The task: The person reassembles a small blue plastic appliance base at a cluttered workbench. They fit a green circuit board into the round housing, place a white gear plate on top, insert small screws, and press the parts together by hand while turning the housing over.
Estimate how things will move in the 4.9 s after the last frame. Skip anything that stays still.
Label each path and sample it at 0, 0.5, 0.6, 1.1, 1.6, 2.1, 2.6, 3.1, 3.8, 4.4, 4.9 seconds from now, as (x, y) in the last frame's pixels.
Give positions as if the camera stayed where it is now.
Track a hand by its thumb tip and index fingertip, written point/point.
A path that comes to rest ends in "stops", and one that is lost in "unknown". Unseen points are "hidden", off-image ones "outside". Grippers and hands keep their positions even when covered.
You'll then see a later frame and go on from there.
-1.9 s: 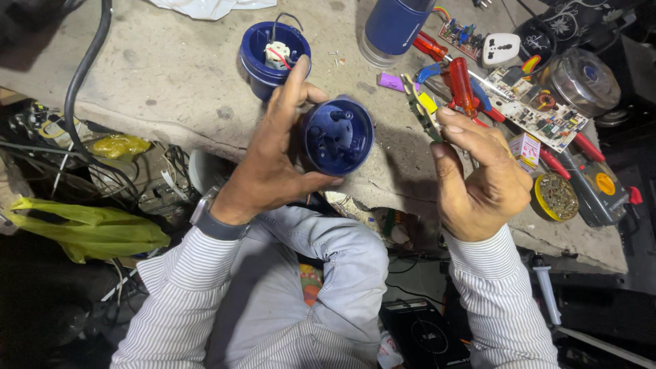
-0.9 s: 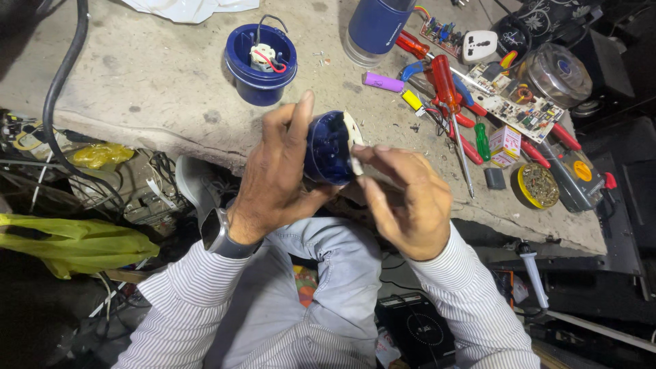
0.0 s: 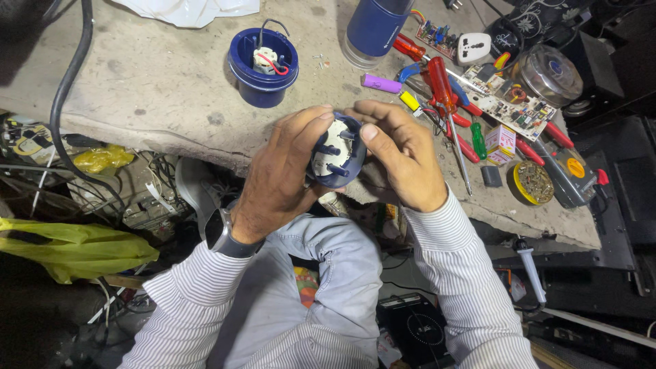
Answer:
round blue plastic housing cap: (336, 150) (328, 156) (330, 154) (335, 152) (338, 151) (323, 148) (313, 142) (323, 139) (317, 146) (307, 154) (324, 134)
round green and white circuit board: (332, 150) (337, 152) (337, 151) (340, 149) (341, 144) (327, 141) (321, 136) hidden hidden hidden (330, 133)
left hand: (347, 188)/(329, 114) (342, 153)/(324, 107) (341, 139)/(327, 108) (335, 133)/(329, 115) (338, 140)/(333, 111) (324, 135)/(314, 108) (320, 124)/(315, 106) (316, 146)/(319, 91) (312, 146)/(319, 108) (300, 150)/(304, 119) (330, 124)/(309, 90)
right hand: (367, 130)/(359, 109) (360, 142)/(351, 124) (360, 142)/(349, 128) (364, 140)/(347, 128) (349, 150)/(343, 125) (338, 139)/(334, 123) (337, 132)/(335, 120) (358, 163)/(360, 118) (361, 160)/(354, 152) (339, 165)/(348, 157) (335, 140)/(340, 109)

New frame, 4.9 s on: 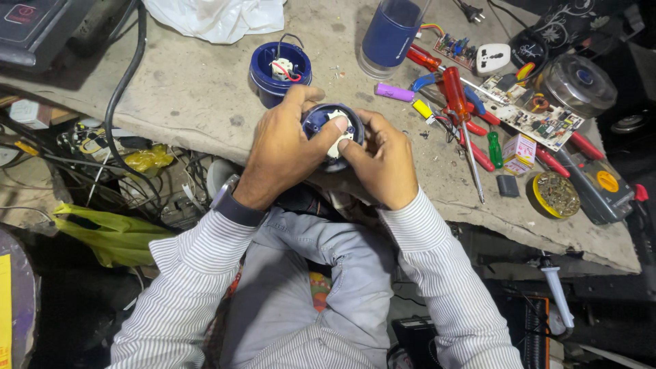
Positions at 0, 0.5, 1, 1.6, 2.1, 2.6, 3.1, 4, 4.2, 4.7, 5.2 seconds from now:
round blue plastic housing cap: (332, 136) (334, 137) (341, 135) (338, 134) (347, 132) (335, 136) (334, 138) (350, 119) (359, 118) (357, 132) (356, 131)
round green and white circuit board: (337, 135) (335, 134) (339, 130) (339, 129) hidden hidden hidden (358, 122) (364, 129) (355, 132) (356, 131)
left hand: (336, 126)/(318, 95) (319, 135)/(319, 103) (324, 135)/(318, 102) (324, 131)/(319, 95) (327, 145)/(332, 97) (320, 147)/(327, 106) (314, 146)/(326, 105) (340, 136)/(337, 131) (349, 138)/(341, 134) (337, 135)/(336, 128) (343, 131)/(338, 123)
right hand: (343, 142)/(349, 114) (352, 130)/(347, 113) (353, 125)/(347, 114) (354, 133)/(349, 119) (369, 148)/(374, 111) (346, 160)/(349, 138) (353, 154)/(359, 149) (372, 132)/(374, 102) (368, 137)/(374, 105) (370, 137)/(371, 108) (371, 134)/(369, 104)

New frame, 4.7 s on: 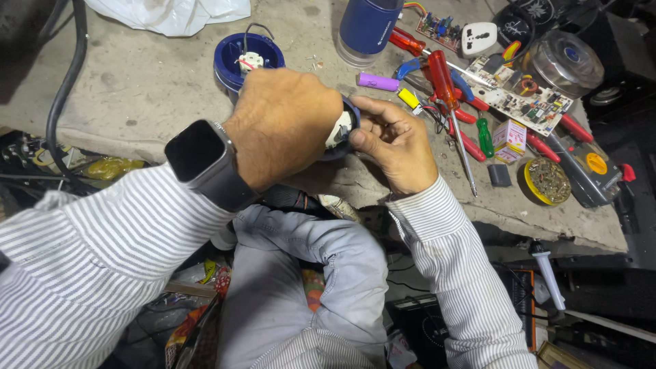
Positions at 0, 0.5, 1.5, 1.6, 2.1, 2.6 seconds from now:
round blue plastic housing cap: (341, 128) (340, 128) (327, 139) (323, 142) (316, 142) (298, 138)
round green and white circuit board: (339, 129) (340, 128) (333, 145) (325, 147) (321, 150) (300, 143)
left hand: (320, 135)/(318, 127) (326, 129)/(320, 121) (311, 141)/(319, 134) (308, 145)/(316, 137) (292, 151)/(312, 136) (292, 136)/(284, 137)
right hand: (355, 134)/(355, 101) (356, 132)/(352, 98) (354, 135)/(342, 103) (350, 139)/(339, 107) (343, 149)/(333, 116) (328, 165)/(325, 113)

